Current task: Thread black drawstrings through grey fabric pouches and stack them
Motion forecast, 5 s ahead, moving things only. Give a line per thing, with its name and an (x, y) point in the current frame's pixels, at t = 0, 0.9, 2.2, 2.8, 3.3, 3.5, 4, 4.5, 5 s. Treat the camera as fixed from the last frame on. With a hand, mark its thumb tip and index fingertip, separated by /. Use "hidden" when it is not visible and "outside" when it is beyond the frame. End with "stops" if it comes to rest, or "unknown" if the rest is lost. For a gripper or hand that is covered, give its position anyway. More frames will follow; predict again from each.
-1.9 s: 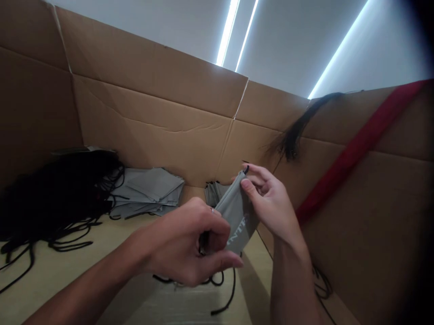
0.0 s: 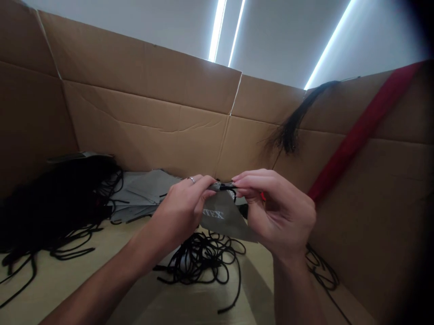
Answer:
grey INTEX fabric pouch: (222, 217) (224, 208) (215, 202) (236, 233) (234, 233) (227, 233) (242, 257) (233, 228) (226, 246)
black drawstring: (229, 190) (242, 211) (228, 202) (229, 213) (217, 204) (226, 214) (243, 234) (228, 210) (219, 237)
thin metal threading rod: hidden (249, 190) (227, 185) (225, 179) (217, 168) hidden hidden hidden (216, 173)
left hand: (209, 189)/(217, 192) (203, 191)/(229, 182) (200, 183)/(214, 179) (213, 187)/(222, 190) (210, 183)/(214, 185) (212, 192)/(217, 200) (221, 201)/(241, 179) (211, 184)/(220, 189) (207, 184)/(212, 190)
right hand: (244, 186)/(234, 190) (236, 188)/(234, 193) (234, 186)/(237, 186) (222, 183)/(225, 187) (228, 180)/(227, 182) (241, 182)/(233, 191) (224, 186)/(225, 186) (239, 183)/(231, 178) (230, 195)/(216, 186)

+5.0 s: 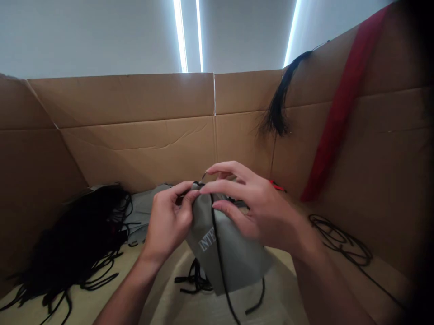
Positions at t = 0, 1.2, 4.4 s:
grey INTEX fabric pouch: (225, 246) (221, 242) (180, 180)
black drawstring: (217, 239) (214, 188) (117, 140)
thin metal threading rod: (203, 178) (205, 180) (185, 212)
left hand: (199, 190)/(205, 194) (209, 196)/(204, 210) (113, 159)/(132, 173)
right hand: (218, 196)/(202, 191) (225, 188)/(242, 208) (186, 242)/(184, 232)

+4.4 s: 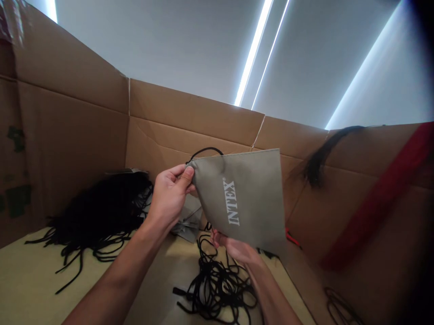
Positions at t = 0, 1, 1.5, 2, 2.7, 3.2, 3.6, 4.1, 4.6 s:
grey INTEX fabric pouch: (243, 199) (99, 170) (169, 125) (224, 158) (229, 188) (237, 227) (246, 238) (247, 238) (242, 230)
black drawstring: (205, 150) (171, 191) (210, 189) (240, 209) (264, 204) (281, 210) (284, 211) stops
thin metal threading rod: (209, 224) (213, 213) (239, 236) (323, 313) hidden hidden hidden hidden hidden
left hand: (202, 163)/(199, 176) (97, 130)/(105, 144) (145, 154)/(141, 153) (187, 174)/(190, 176) (204, 181)/(208, 189) (205, 188)/(201, 194) (214, 212)/(199, 222) (210, 233)/(202, 235) (211, 205)/(204, 212)
right hand: (204, 254)/(202, 243) (241, 237)/(241, 237) (218, 232)/(218, 213) (248, 214)/(240, 213) (275, 207)/(272, 210) (288, 209)/(287, 212) (290, 209)/(289, 211) (290, 210)/(289, 211) (289, 210)/(286, 212)

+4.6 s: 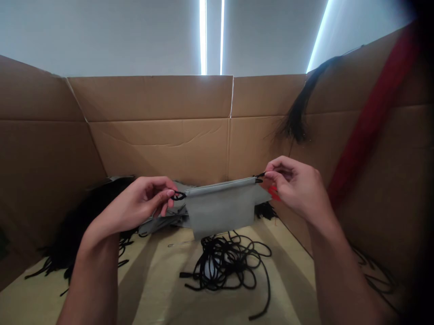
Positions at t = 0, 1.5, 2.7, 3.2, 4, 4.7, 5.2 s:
grey INTEX fabric pouch: (221, 208) (215, 195) (234, 237) (224, 232) (225, 236) (216, 238) (240, 263)
black drawstring: (260, 178) (263, 171) (230, 197) (234, 191) (214, 218) (220, 207) (220, 212)
left hand: (181, 193)/(178, 202) (163, 172)/(158, 167) (225, 218)/(222, 189) (223, 199)/(224, 203) (218, 211)/(221, 213) (228, 210)/(220, 204) (231, 205)/(223, 204)
right hand: (268, 173)/(265, 176) (274, 168)/(272, 170) (249, 184)/(241, 189) (261, 180)/(254, 186) (240, 211)/(223, 224) (241, 194)/(230, 207) (230, 200)/(228, 209)

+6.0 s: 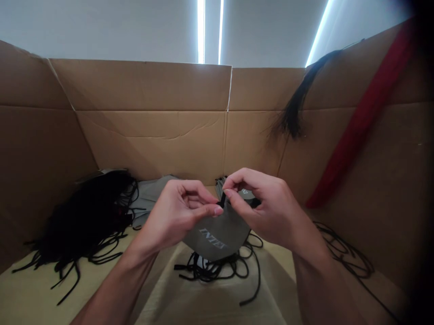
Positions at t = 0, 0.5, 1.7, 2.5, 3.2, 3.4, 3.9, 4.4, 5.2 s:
grey INTEX fabric pouch: (217, 233) (216, 244) (208, 213) (205, 198) (194, 181) (193, 182) (197, 181) (201, 182) (195, 186)
black drawstring: (222, 200) (216, 184) (210, 184) (205, 182) (193, 173) (191, 173) (196, 169) (197, 167) (193, 169)
left hand: (233, 220)/(218, 206) (228, 204)/(213, 191) (212, 185)/(198, 183) (206, 181)/(202, 174) (193, 174)/(193, 167) (193, 172)/(191, 168) (194, 170)/(194, 169) (195, 167)/(195, 170) (191, 165)/(190, 168)
right hand: (231, 189)/(227, 194) (220, 185)/(213, 178) (215, 187)/(209, 185) (209, 183)/(205, 185) (196, 178)/(196, 173) (192, 176)/(197, 171) (197, 171)/(204, 167) (198, 169)/(200, 165) (197, 176)/(196, 173)

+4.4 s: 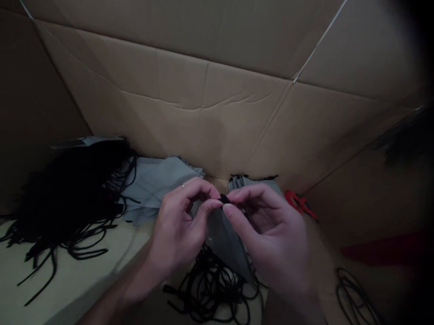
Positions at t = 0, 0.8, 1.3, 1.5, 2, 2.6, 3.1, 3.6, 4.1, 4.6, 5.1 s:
grey INTEX fabric pouch: (227, 244) (214, 239) (212, 225) (208, 220) (200, 242) (196, 244) (228, 201) (236, 233) (223, 270) (217, 237) (215, 269)
black drawstring: (224, 200) (214, 196) (204, 195) (207, 196) (213, 202) (199, 200) (242, 183) (235, 199) (231, 204) (233, 204) (237, 222)
left hand: (220, 196)/(218, 205) (213, 190)/(210, 197) (204, 179)/(195, 188) (208, 182)/(202, 190) (218, 192)/(205, 189) (197, 184)/(188, 195) (223, 212)/(243, 195) (224, 206)/(232, 211) (223, 207)/(226, 220) (218, 206)/(228, 217) (220, 216)/(231, 235)
right hand: (225, 205)/(232, 203) (218, 210)/(219, 204) (219, 215)/(218, 222) (214, 214)/(212, 208) (215, 205)/(214, 202) (207, 212)/(205, 221) (229, 191)/(235, 195) (235, 200)/(242, 190) (241, 203)/(247, 195) (250, 196)/(246, 206) (224, 230)/(236, 220)

